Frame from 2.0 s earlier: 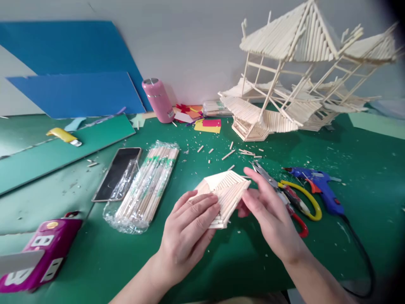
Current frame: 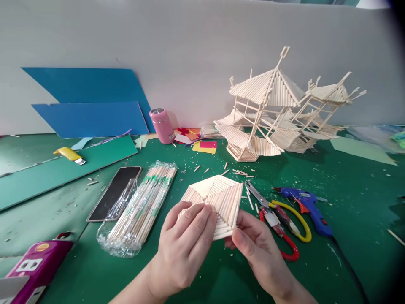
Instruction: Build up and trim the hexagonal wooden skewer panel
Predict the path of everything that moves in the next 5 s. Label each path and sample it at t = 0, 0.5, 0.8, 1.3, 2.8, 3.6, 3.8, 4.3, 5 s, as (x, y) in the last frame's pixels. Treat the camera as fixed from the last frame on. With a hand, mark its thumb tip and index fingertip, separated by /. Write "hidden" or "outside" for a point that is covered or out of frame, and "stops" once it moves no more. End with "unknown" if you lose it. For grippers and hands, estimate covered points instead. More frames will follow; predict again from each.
hexagonal wooden skewer panel: (212, 203) (208, 212) (211, 219) (215, 208) (211, 241) (205, 253) (205, 251) (208, 250) (208, 256)
left hand: (209, 235)/(219, 218) (209, 245)/(221, 232) (209, 259)/(223, 242) (176, 220)/(188, 215) (214, 224)/(207, 204) (219, 220)/(216, 228) (219, 217)/(219, 225) (219, 215)/(223, 220) (216, 222)/(225, 223)
right hand: (230, 232)/(225, 238) (234, 240)/(220, 235) (241, 221)/(230, 219) (237, 230)/(234, 231) (238, 233)/(236, 242) (288, 215)/(283, 212) (316, 222)/(307, 216) (282, 230)/(283, 214) (278, 234)/(278, 210)

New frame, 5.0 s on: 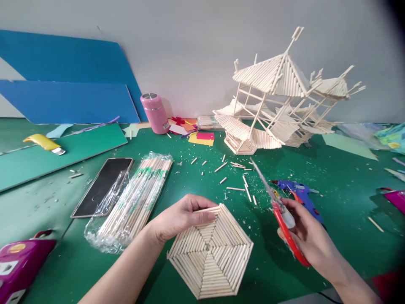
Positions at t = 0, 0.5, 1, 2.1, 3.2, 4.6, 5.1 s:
hexagonal wooden skewer panel: (209, 250) (203, 257) (210, 267) (225, 273) (220, 250) (211, 232) (216, 234)
scissors with red and yellow handles: (281, 211) (289, 228) (284, 248) (292, 271) (261, 207) (280, 243) (284, 246)
left hand: (218, 216)/(226, 216) (221, 230)/(226, 234) (224, 243)/(231, 247) (234, 253)/(238, 266) (220, 201)/(223, 206) (207, 236)/(214, 236) (211, 242)/(222, 243)
right hand: (278, 225)/(276, 203) (274, 239)/(272, 208) (277, 269)/(273, 224) (300, 297)/(279, 244) (245, 218)/(244, 203) (273, 260)/(273, 223) (273, 266)/(272, 223)

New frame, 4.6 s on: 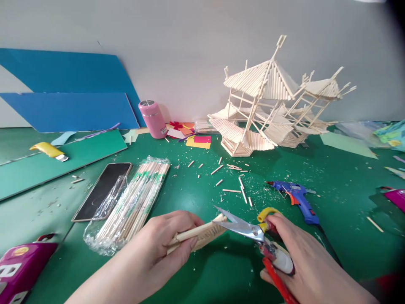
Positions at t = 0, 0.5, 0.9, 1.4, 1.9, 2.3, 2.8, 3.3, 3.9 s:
left hand: (196, 237)/(205, 237) (200, 244)/(211, 244) (201, 245)/(214, 245) (201, 246)/(214, 250) (200, 244)/(208, 245) (195, 246)/(212, 238) (198, 245)/(213, 239) (195, 251)/(214, 242) (196, 249)/(215, 242)
right hand: (266, 262)/(266, 225) (266, 267)/(265, 225) (268, 262)/(267, 230) (261, 257)/(264, 229) (260, 263)/(264, 237) (261, 254)/(268, 243) (257, 257)/(265, 237) stops

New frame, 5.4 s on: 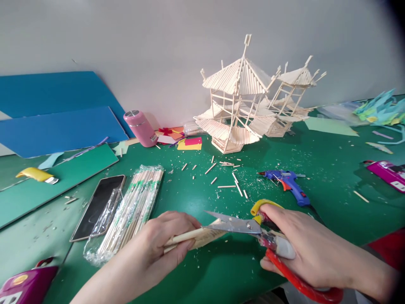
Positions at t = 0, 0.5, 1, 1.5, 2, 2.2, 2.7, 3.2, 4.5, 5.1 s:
hexagonal wooden skewer panel: (199, 236) (207, 221) (209, 215) (201, 218) (201, 235) (203, 242) (203, 247) (205, 252) (210, 254) (209, 262)
scissors with red and yellow handles: (268, 237) (265, 237) (259, 239) (244, 229) (245, 221) (246, 224) (247, 227) (252, 231) (253, 233) (255, 239)
left hand: (190, 239)/(203, 236) (202, 207)/(198, 182) (220, 233)/(218, 205) (188, 233)/(204, 221) (196, 226)/(200, 238) (199, 229)/(204, 240) (202, 231)/(206, 242) (204, 236)/(209, 248) (207, 240)/(210, 255) (208, 243)/(212, 258)
right hand: (264, 258)/(264, 230) (265, 262)/(262, 238) (256, 260)/(255, 236) (239, 241)/(242, 214) (242, 237)/(244, 212) (245, 246)/(243, 214) (247, 252)/(243, 216) (253, 241)/(247, 215) (254, 248)/(253, 228) (262, 253)/(256, 237)

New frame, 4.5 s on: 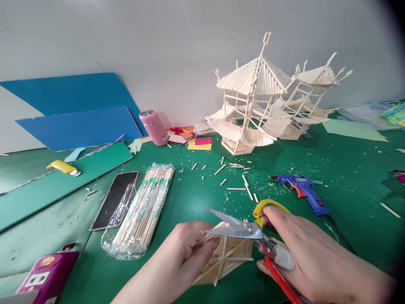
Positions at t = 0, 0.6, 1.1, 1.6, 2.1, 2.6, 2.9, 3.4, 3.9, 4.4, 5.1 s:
hexagonal wooden skewer panel: (221, 257) (220, 265) (220, 263) (221, 263) (221, 263) (222, 264) (222, 266) (223, 267) (213, 237) (208, 221) (225, 237)
scissors with red and yellow handles: (266, 239) (267, 245) (269, 241) (275, 244) (276, 246) (276, 244) (277, 248) (274, 243) (269, 203) (258, 199) (266, 215)
left hand: (219, 242)/(221, 257) (219, 245)/(222, 260) (219, 245)/(214, 265) (221, 244)/(213, 265) (220, 242)/(218, 263) (220, 246)/(218, 265) (220, 247)/(221, 265) (221, 245)/(217, 266) (198, 212)/(204, 210) (192, 208)/(193, 204) (220, 233)/(223, 218)
right hand: (267, 255)/(266, 234) (274, 261)/(269, 244) (269, 245)/(272, 240) (276, 266)/(271, 234) (274, 265)/(275, 244) (275, 267)/(274, 237) (277, 275)/(272, 237) (271, 251)/(277, 242) (254, 209)/(259, 208) (242, 210)/(245, 204) (236, 231)/(239, 215)

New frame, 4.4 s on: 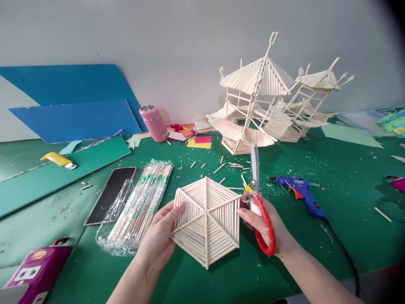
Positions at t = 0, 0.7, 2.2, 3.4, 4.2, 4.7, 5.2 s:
hexagonal wooden skewer panel: (206, 219) (224, 236) (213, 196) (223, 241) (206, 274) (211, 282) (211, 282)
scissors with red and yellow handles: (257, 199) (265, 215) (250, 198) (259, 208) (268, 247) (268, 256) (266, 255)
left hand: (191, 206)/(191, 202) (219, 231)/(222, 216) (217, 202)/(216, 198) (225, 203)/(226, 211) (216, 235)/(211, 253) (220, 243)/(218, 263) (205, 260)/(212, 254)
right hand: (240, 209)/(244, 203) (235, 229)/(238, 214) (229, 207)/(231, 197) (236, 217)/(240, 208) (262, 266)/(263, 246) (266, 276)/(256, 250) (267, 279)/(260, 261)

